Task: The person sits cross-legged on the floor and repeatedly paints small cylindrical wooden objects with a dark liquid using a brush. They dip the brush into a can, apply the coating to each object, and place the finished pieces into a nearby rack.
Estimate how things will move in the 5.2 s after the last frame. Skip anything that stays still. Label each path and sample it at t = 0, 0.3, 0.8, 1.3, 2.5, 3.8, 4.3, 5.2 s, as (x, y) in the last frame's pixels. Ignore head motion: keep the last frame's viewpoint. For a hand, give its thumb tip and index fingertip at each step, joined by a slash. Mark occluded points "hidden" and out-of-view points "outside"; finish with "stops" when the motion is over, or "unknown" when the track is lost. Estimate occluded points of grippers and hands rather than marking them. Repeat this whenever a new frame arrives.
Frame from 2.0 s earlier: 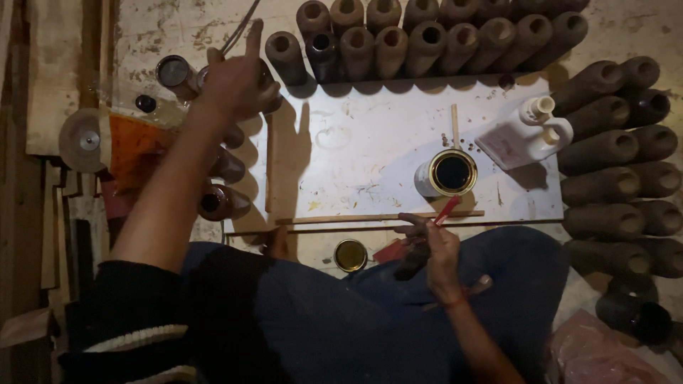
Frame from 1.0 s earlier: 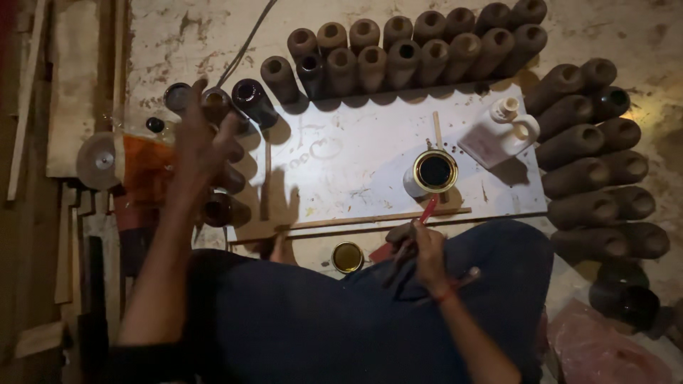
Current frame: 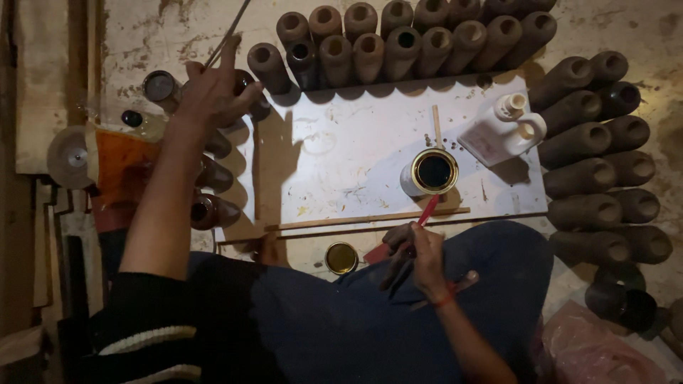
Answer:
red-handled paintbrush: (417, 228) (417, 228) (418, 225) (418, 209) (395, 216) (386, 218) (389, 216) (398, 213)
brown wooden cylinder: (269, 69) (269, 69) (269, 69) (269, 69) (277, 67) (315, 176) (327, 194) (330, 192)
left hand: (259, 91)/(234, 35) (261, 85)/(246, 37) (196, 96)/(190, 74) (292, 179)/(283, 155) (296, 64)/(281, 14) (269, 187)/(249, 174) (317, 194)/(279, 169) (326, 198)/(288, 164)
right hand: (417, 225)/(394, 240) (417, 224)/(395, 240) (419, 222)/(394, 239) (422, 209)/(396, 228) (393, 216)/(378, 231) (374, 232)/(370, 227) (372, 230)/(368, 224) (382, 226)/(377, 222)

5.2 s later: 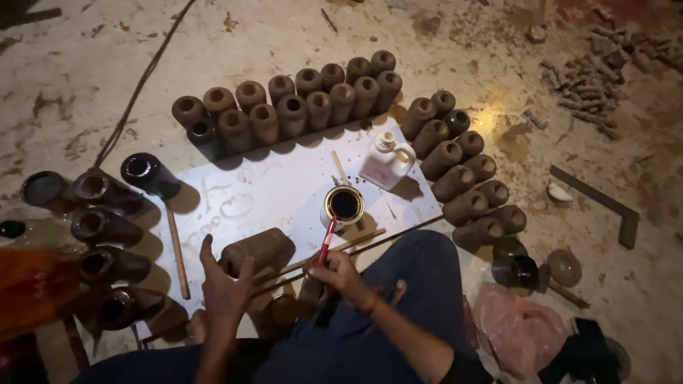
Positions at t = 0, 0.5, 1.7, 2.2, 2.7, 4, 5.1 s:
red-handled paintbrush: (322, 254) (396, 225) (345, 258) (344, 258) (348, 257) (393, 182) (408, 178)
left hand: (251, 260)/(205, 237) (251, 259)/(205, 238) (250, 258)/(206, 237) (250, 258)/(205, 238) (250, 258)/(205, 238) (242, 251)/(209, 245) (232, 247)/(208, 243)
right hand: (311, 270)/(306, 268) (390, 230)/(382, 223) (335, 271)/(331, 264) (334, 273)/(331, 268) (337, 269)/(334, 262) (374, 185)/(378, 179) (397, 174)/(394, 181)

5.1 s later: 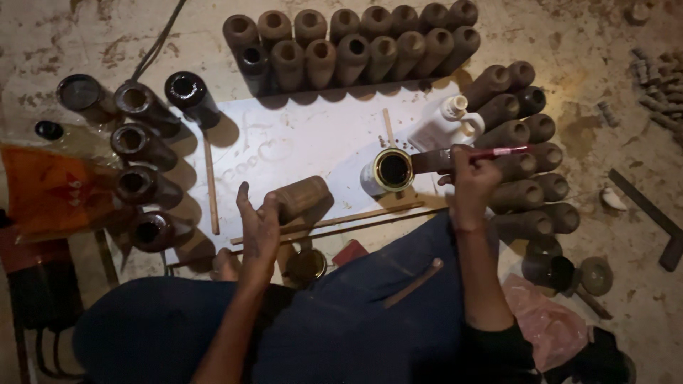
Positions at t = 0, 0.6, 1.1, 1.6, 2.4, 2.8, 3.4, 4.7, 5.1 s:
red-handled paintbrush: (467, 156) (338, 175) (328, 186) (324, 225) (327, 246) (334, 218) (318, 270) (366, 210) (365, 215)
left hand: (271, 194)/(244, 184) (244, 197)/(229, 193) (244, 196)/(230, 189) (235, 193)/(228, 190) (251, 187)/(230, 174) (258, 188)/(243, 168) (272, 194)/(250, 166) (265, 183)/(239, 164) (268, 185)/(245, 168)
right hand: (456, 149)/(450, 156) (321, 173)/(326, 174) (305, 194)/(304, 187) (309, 220)/(304, 205) (306, 243)/(304, 226) (316, 211)/(315, 201) (308, 234)/(306, 224) (350, 205)/(347, 196) (352, 204)/(353, 192)

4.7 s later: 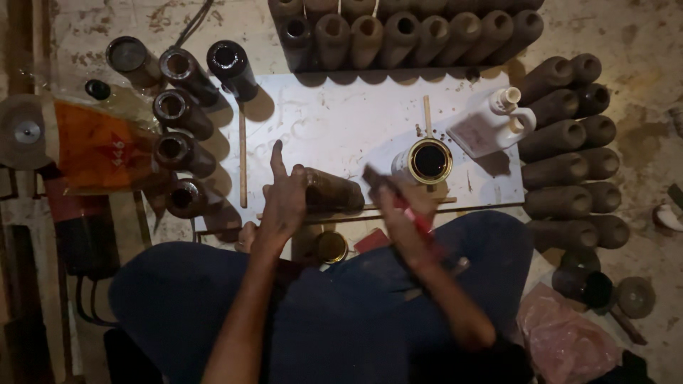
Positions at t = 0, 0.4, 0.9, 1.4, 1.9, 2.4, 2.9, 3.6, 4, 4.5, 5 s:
red-handled paintbrush: (398, 201) (397, 206) (395, 211) (374, 242) (379, 229) (447, 191) (488, 145) (513, 148) (389, 181) (350, 225) (348, 225)
left hand: (300, 163)/(276, 141) (303, 165)/(281, 146) (303, 167)/(281, 144) (300, 166)/(297, 154) (298, 166)/(282, 147) (273, 171)/(275, 168) (276, 179)/(285, 178) (273, 183)/(284, 184) (270, 183)/(281, 184) (262, 188)/(278, 186) (263, 180)/(272, 184)
right hand: (382, 194)/(380, 185) (384, 193)/(387, 181) (380, 201)/(380, 190) (355, 226)/(348, 217) (364, 220)/(359, 214) (430, 189)/(439, 180) (462, 140)/(466, 138) (496, 136)/(492, 142) (371, 182)/(366, 179) (334, 221)/(335, 208) (339, 221)/(340, 208)

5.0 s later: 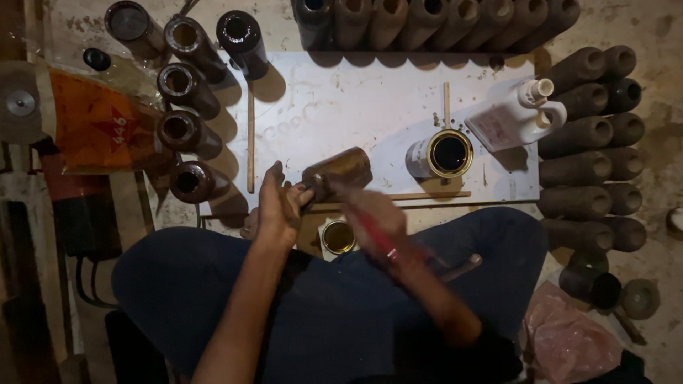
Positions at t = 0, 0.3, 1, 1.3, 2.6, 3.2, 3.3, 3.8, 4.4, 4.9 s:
red-handled paintbrush: (361, 217) (371, 219) (384, 191) (363, 248) (403, 189) (397, 189) (395, 212) (391, 215) (392, 219) (351, 229)
left hand: (271, 165)/(280, 168) (283, 161)/(291, 161) (299, 157)/(288, 153) (300, 158)/(290, 155) (278, 158)/(284, 165) (281, 157)/(286, 160) (282, 160)/(283, 161) (286, 158)/(274, 155) stops
right hand: (351, 211)/(354, 198) (352, 213)/(353, 197) (366, 190)/(366, 177) (347, 237)/(345, 226) (386, 184)/(382, 171) (379, 181)/(380, 170) (374, 198)/(376, 188) (369, 200)/(368, 193) (379, 208)/(379, 198) (332, 222)/(330, 207)

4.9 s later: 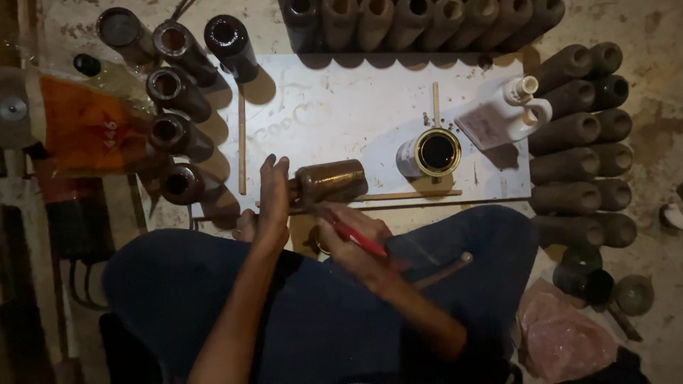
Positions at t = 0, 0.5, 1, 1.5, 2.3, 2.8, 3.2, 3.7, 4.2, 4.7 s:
red-handled paintbrush: (344, 229) (443, 178) (506, 140) (489, 142) (376, 142) (361, 179) (381, 142) (377, 193) (362, 157) (388, 168)
left hand: (283, 163)/(273, 156) (288, 160)/(275, 147) (333, 219)/(291, 169) (330, 229)/(286, 181) (331, 233)/(282, 188) (334, 234)/(285, 188) (333, 235)/(284, 185) (330, 228)/(281, 184) (326, 243)/(297, 188) (334, 239)/(306, 189)
right hand: (324, 222)/(323, 207) (419, 175)/(427, 167) (486, 138)/(491, 134) (466, 142)/(475, 140) (356, 157)/(353, 159) (338, 190)/(339, 180) (359, 147)/(365, 141) (358, 201)/(358, 188) (341, 164)/(343, 157) (359, 177)/(361, 169)

